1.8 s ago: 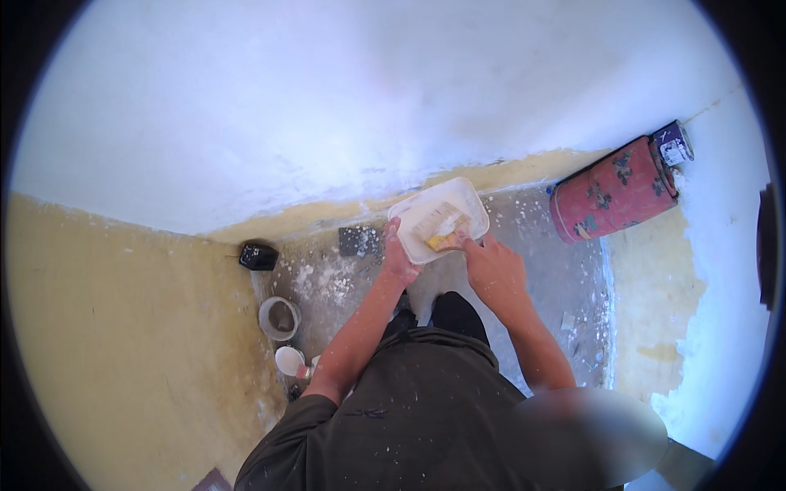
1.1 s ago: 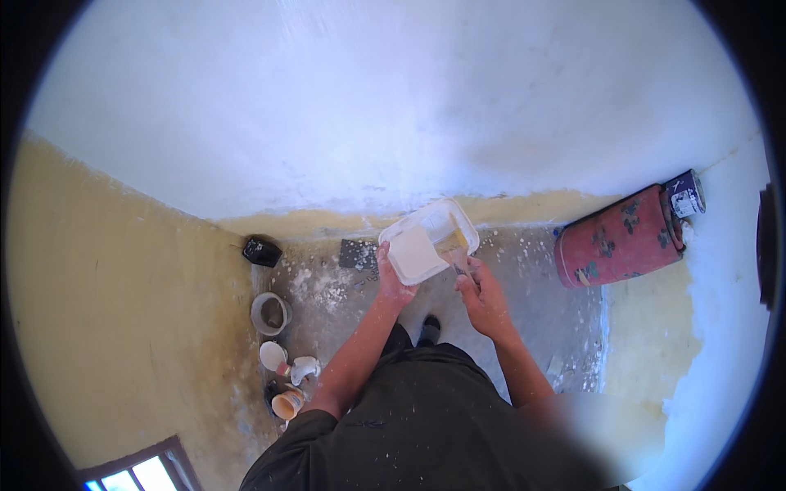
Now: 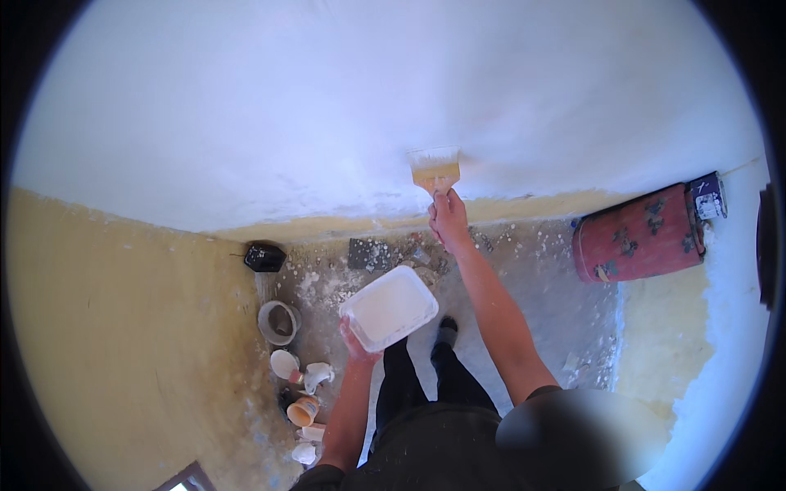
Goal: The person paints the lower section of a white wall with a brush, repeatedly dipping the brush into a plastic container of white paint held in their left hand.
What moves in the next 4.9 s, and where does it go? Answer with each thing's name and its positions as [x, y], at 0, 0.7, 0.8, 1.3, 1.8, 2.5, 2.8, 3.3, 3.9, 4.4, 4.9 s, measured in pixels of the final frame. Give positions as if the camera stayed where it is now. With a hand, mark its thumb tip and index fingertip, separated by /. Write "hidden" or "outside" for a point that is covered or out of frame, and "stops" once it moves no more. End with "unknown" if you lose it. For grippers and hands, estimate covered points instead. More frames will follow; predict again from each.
white plastic paint container: [389, 308] [372, 322] [370, 320] [376, 325] [382, 332] stops
wide paintbrush with yellow band: [436, 176] [428, 187] [427, 162] [433, 122] [424, 219] [427, 152] [426, 204] [424, 205] [424, 200] [425, 228] [422, 200]
left hand: [341, 317]/[364, 297] [326, 330]/[349, 311] [324, 329]/[348, 308] [330, 334]/[353, 313] [338, 337]/[361, 321] [333, 334]/[358, 318] [338, 334]/[359, 319] [337, 336]/[359, 322] [338, 335]/[361, 321] stops
right hand: [436, 193]/[431, 196] [429, 196]/[429, 206] [431, 175]/[430, 184] [436, 162]/[430, 160] [425, 228]/[424, 234] [427, 187]/[420, 183] [427, 219]/[425, 223] [423, 214]/[423, 219] [426, 219]/[424, 218] [424, 230]/[424, 235] [426, 222]/[422, 222]

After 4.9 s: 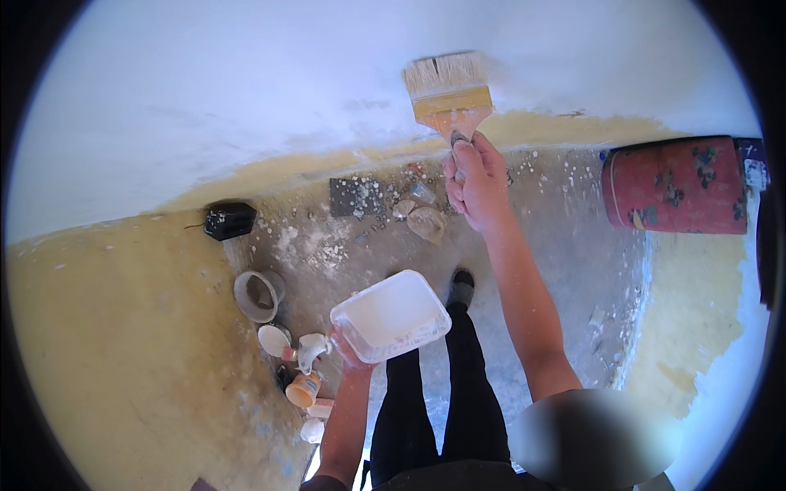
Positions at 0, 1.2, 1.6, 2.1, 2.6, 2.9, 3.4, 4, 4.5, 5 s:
white plastic paint container: [391, 317] hidden [388, 311] [378, 317] [370, 323] [370, 324] [375, 329] [400, 322] [429, 314] [549, 326]
wide paintbrush with yellow band: [451, 104] [443, 115] [439, 137] [422, 120] [404, 150] [399, 140] [490, 84] [472, 134] [594, 108] [591, 410]
right hand: [459, 143]/[451, 144] [449, 146]/[442, 153] [443, 159]/[439, 161] [425, 148]/[422, 155] [407, 168]/[404, 172] [393, 153]/[391, 157] [495, 123]/[481, 112] [468, 146]/[466, 153] [621, 194]/[596, 181] [603, 438]/[614, 407]

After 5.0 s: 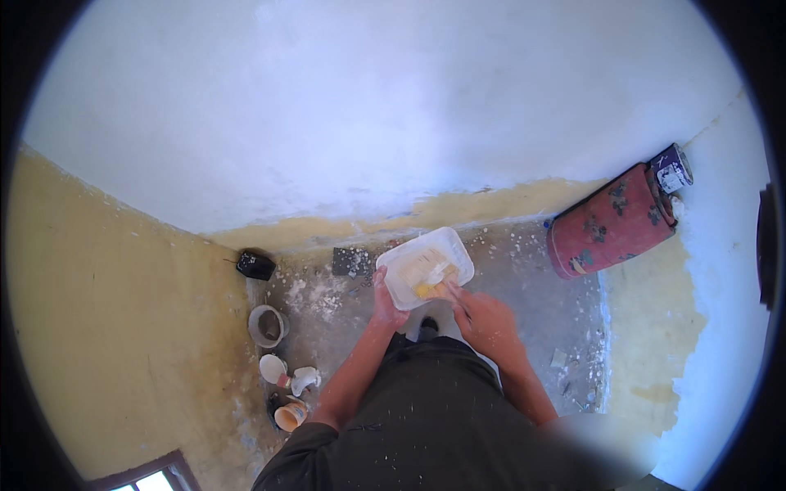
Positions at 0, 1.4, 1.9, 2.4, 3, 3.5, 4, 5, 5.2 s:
white plastic paint container: [425, 268] [395, 223] [383, 260] [381, 296] [374, 274] [373, 298] [378, 313] [377, 303] [367, 305]
wide paintbrush with yellow band: [436, 282] [427, 204] [446, 196] [425, 201] [428, 94] [420, 168] [425, 219] [427, 219] [419, 199]
left hand: [381, 265]/[408, 252] [354, 218]/[378, 208] [335, 264]/[362, 249] [339, 302]/[360, 288] [325, 281]/[348, 264] [328, 299]/[349, 284] [338, 313]/[350, 303] [335, 302]/[349, 293] [321, 308]/[336, 293]
right hand: [459, 310]/[455, 288] [442, 236]/[433, 234] [451, 217]/[448, 218] [427, 210]/[425, 216] [439, 113]/[432, 117] [422, 185]/[418, 185] [424, 228]/[423, 231] [423, 225]/[422, 229] [418, 207]/[417, 212]

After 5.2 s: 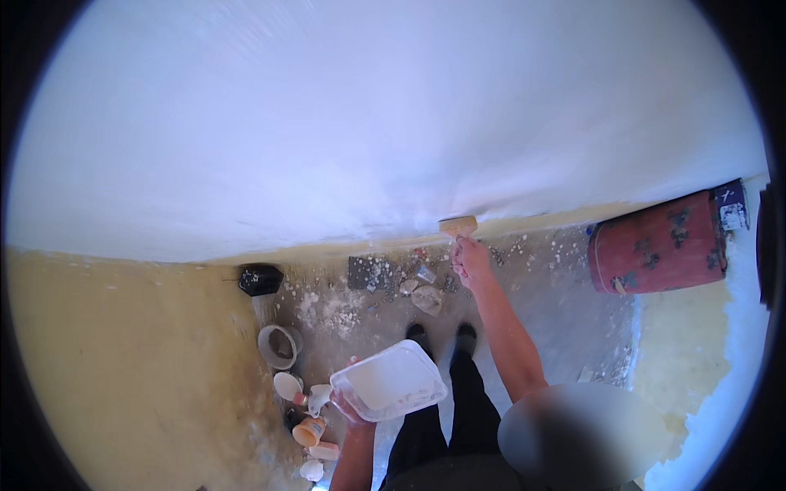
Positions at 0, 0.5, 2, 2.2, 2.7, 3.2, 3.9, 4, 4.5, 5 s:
white plastic paint container: [388, 381] [385, 379] [368, 375] [367, 374] [377, 366] [369, 367] [381, 354] [387, 350] [429, 345] [446, 346]
wide paintbrush with yellow band: [459, 227] [583, 24] [496, 219] [512, 191] [517, 143] [466, 220] [473, 231] [485, 244] [438, 398] [452, 387]
left hand: [332, 388]/[350, 361] [320, 385]/[357, 355] [303, 385]/[339, 355] [301, 382]/[336, 351] [311, 371]/[347, 343] [304, 373]/[339, 346] [315, 359]/[350, 333] [320, 354]/[356, 329] [369, 340]/[409, 318] [386, 342]/[427, 318]
right hand: [458, 239]/[457, 245] [627, 158]/[589, 130] [498, 236]/[494, 239] [515, 202]/[513, 210] [518, 190]/[504, 178] [466, 237]/[465, 246] [475, 250]/[473, 244] [484, 271]/[486, 259] [467, 428]/[463, 404] [476, 418]/[476, 390]

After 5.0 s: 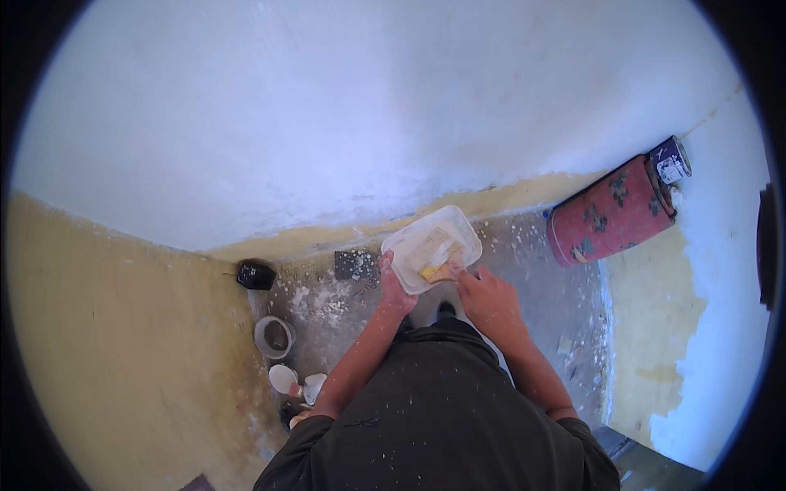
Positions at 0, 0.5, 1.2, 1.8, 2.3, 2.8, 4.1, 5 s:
white plastic paint container: [431, 249] [431, 242] [393, 287] [384, 277] [359, 316] [353, 302] [355, 305] [359, 331]
wide paintbrush with yellow band: [441, 264] [457, 247] [440, 189] [457, 125] [435, 210] [443, 138] [452, 134] [423, 169]
left hand: [388, 249]/[414, 233] [387, 247]/[410, 229] [352, 307]/[366, 284] [344, 297]/[358, 274] [323, 343]/[334, 319] [317, 331]/[328, 307] [312, 328]/[328, 305] [311, 338]/[338, 317]
right hand: [464, 288]/[458, 266] [479, 271]/[475, 253] [441, 198]/[441, 206] [464, 151]/[452, 151] [435, 221]/[431, 226] [450, 152]/[447, 160] [454, 165]/[447, 160] [428, 191]/[421, 193]

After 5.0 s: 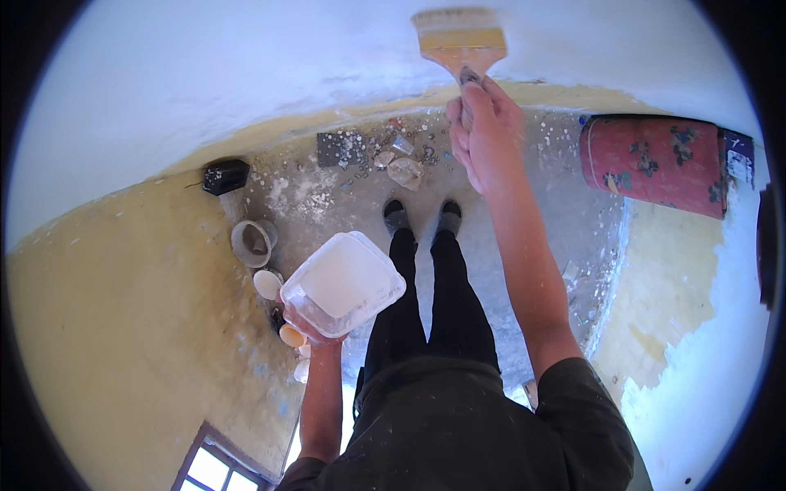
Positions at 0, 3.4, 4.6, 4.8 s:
white plastic paint container: [343, 284] hidden [510, 291] [544, 286]
wide paintbrush with yellow band: [462, 47] [492, 53] [549, 374] [567, 351]
right hand: [467, 88]/[453, 86] [496, 78]/[487, 82] [579, 387]/[585, 369] [597, 362]/[602, 343]

